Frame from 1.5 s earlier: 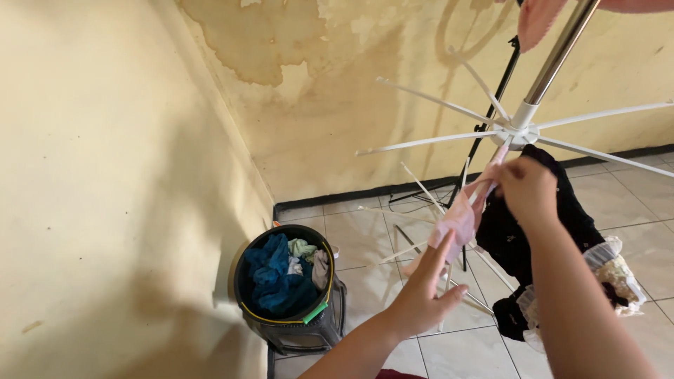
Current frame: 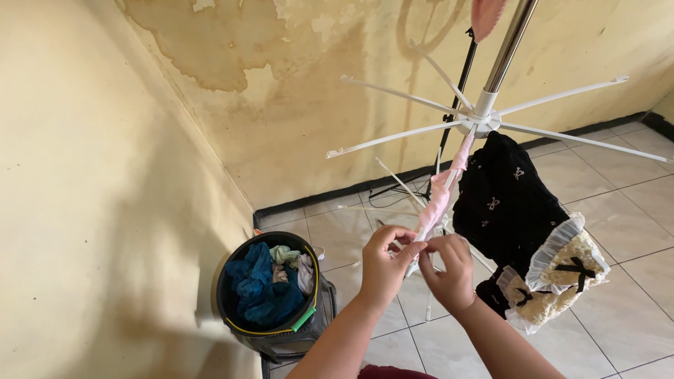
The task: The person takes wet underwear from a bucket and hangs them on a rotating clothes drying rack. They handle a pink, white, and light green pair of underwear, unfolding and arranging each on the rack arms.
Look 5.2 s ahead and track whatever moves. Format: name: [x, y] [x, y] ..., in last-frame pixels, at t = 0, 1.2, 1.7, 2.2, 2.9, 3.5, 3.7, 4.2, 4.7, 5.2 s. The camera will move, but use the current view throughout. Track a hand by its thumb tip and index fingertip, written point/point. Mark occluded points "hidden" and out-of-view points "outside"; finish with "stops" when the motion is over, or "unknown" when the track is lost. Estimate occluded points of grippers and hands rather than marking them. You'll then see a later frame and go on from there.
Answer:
pink underwear: [440, 195] [438, 198] [435, 201] [361, 254] [361, 254] [361, 254] [361, 254] [361, 254] [430, 216] [488, 212]
white underwear: [279, 274] [279, 274] [279, 274] [279, 274] [279, 274] [282, 274] [269, 271] [302, 277] [343, 287] [397, 302]
left hand: [426, 243]/[415, 235] [417, 250]/[415, 235] [408, 255]/[410, 238] [334, 281]/[337, 288] [221, 345]/[231, 338] [217, 338]/[230, 336] [230, 318]/[242, 317] [280, 283]/[282, 271] [336, 256]/[342, 256] [398, 265]/[405, 277]
right hand: [421, 247]/[422, 249] [457, 195]/[456, 194] [461, 226]/[449, 232] [351, 292]/[342, 294] [294, 286]/[282, 281] [290, 286]/[285, 287] [279, 268]/[281, 270] [337, 243]/[336, 237] [428, 246]/[464, 212] [486, 257]/[489, 236]

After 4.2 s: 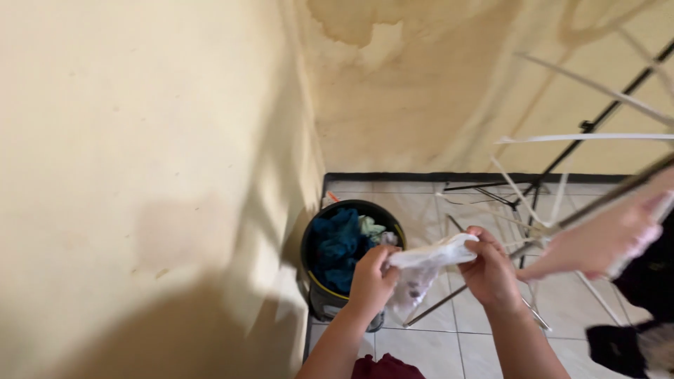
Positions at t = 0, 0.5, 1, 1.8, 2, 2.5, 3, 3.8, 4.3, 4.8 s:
pink underwear: [600, 240] [641, 253] outside outside stops
white underwear: [423, 267] [486, 297] [563, 337] [591, 312] [609, 323] [631, 335] [542, 310] [557, 309] [541, 328] [561, 318]
rotating drying rack with white arms: [642, 158] outside outside outside stops
left hand: [395, 266]/[400, 254] [482, 260]/[488, 262] [571, 296]/[569, 310] [527, 259]/[528, 271] [542, 272]/[555, 276] [571, 346]/[553, 331] [544, 274]/[543, 290] [512, 282]/[486, 256] [538, 281]/[542, 291] [535, 277]/[534, 292]
right hand: [467, 243]/[470, 236] [604, 283]/outside outside outside outside/[637, 295] outside [589, 298]/[594, 300] outside/[636, 301] [565, 324]/[553, 314] [618, 314]/[601, 314]

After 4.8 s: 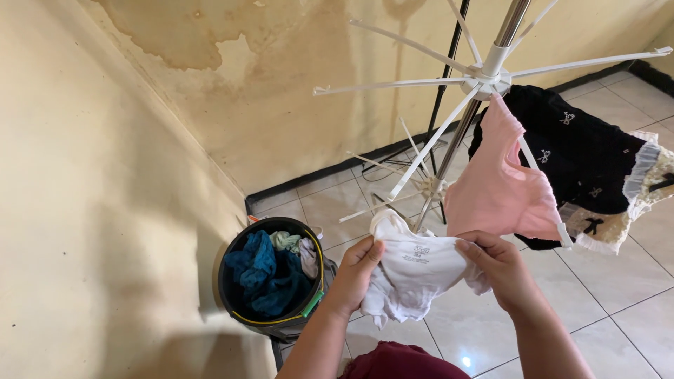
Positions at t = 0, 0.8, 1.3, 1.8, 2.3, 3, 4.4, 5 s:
white underwear: [416, 268] [404, 277] [421, 275] [414, 277] [424, 261] [413, 273] [448, 275] [404, 275]
left hand: [383, 243]/[389, 255] [384, 280]/[397, 239] [396, 259]/[408, 261] [379, 268]/[384, 261] [370, 252]/[371, 253] [365, 264]/[366, 260] [405, 293]/[420, 278] [402, 274]/[411, 261]
right hand: [462, 244]/[453, 248] [416, 276]/[419, 245] [450, 259]/[441, 266] [471, 240]/[463, 240] [502, 228]/[511, 234] [451, 250]/[444, 240] [510, 240]/[468, 238] [432, 266]/[421, 292]

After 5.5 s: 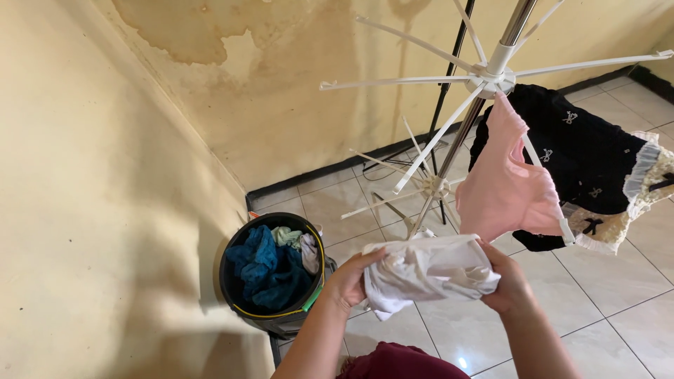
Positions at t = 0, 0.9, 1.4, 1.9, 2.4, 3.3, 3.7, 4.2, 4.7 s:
white underwear: [427, 272] [439, 298] [435, 269] [385, 259] [404, 241] [388, 273] [401, 266] [399, 278] [409, 268]
left hand: [387, 254]/[398, 253] [439, 276]/[432, 278] [418, 265]/[409, 266] [363, 228]/[360, 228] [343, 233]/[344, 237] [373, 241]/[366, 260] [402, 257]/[395, 266] [396, 251]/[408, 259] [422, 264]/[424, 258]
right hand: [476, 241]/[465, 245] [498, 244]/[489, 225] [455, 261]/[458, 251] [425, 273]/[430, 269] [467, 239]/[471, 233] [418, 282]/[429, 288] [419, 265]/[416, 258] [424, 264]/[426, 268] [422, 258]/[416, 254]

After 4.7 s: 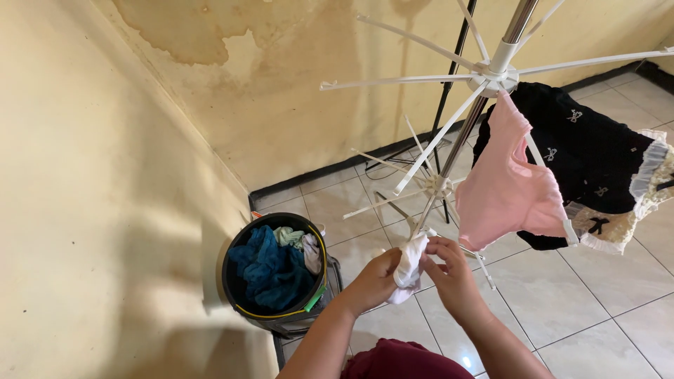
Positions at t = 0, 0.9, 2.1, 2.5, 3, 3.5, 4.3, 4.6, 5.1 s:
white underwear: [409, 266] [423, 255] [418, 275] [419, 284] [438, 254] [445, 274] [454, 259] [438, 262] [436, 250]
left hand: [421, 263]/[424, 256] [362, 229]/[363, 216] [421, 272]/[410, 279] [421, 283]/[421, 266] [388, 255]/[360, 251] [378, 256]/[368, 248] [404, 276]/[406, 276] [366, 247]/[370, 244] [367, 242]/[367, 225]
right hand: [422, 257]/[416, 253] [513, 234]/[526, 234] [445, 261]/[443, 277] [452, 269]/[447, 268] [486, 249]/[489, 232] [501, 258]/[499, 258] [481, 237]/[477, 244] [471, 235]/[472, 252] [499, 230]/[498, 236]

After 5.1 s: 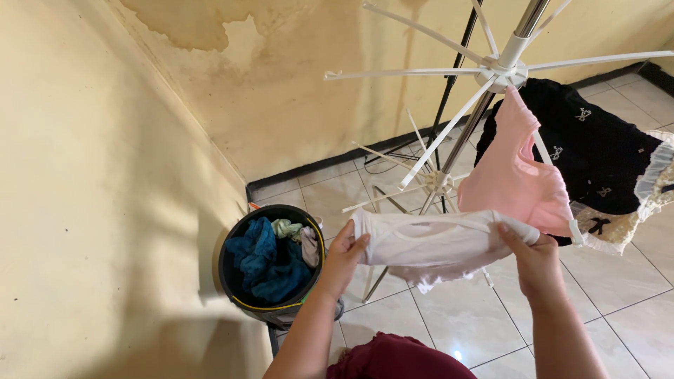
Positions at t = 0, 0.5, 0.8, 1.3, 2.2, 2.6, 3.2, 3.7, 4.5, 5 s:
white underwear: [437, 244] [419, 240] [399, 234] [344, 248] [369, 243] [309, 264] [346, 234] [425, 190] [457, 152] [435, 170]
left hand: [368, 235]/[367, 218] [332, 227]/[341, 218] [309, 230]/[307, 204] [270, 256]/[269, 227] [287, 277]/[267, 240] [247, 276]/[217, 236] [291, 263]/[261, 221] [393, 237]/[388, 200] [443, 210]/[440, 170] [427, 204]/[415, 216]
right hand: [501, 226]/[499, 232] [506, 216]/[502, 214] [496, 210]/[498, 222] [429, 218]/[415, 220] [467, 192]/[461, 192] [394, 200]/[390, 207] [431, 156]/[426, 156] [487, 111]/[481, 118] [502, 77]/[498, 75] [443, 132]/[440, 136]

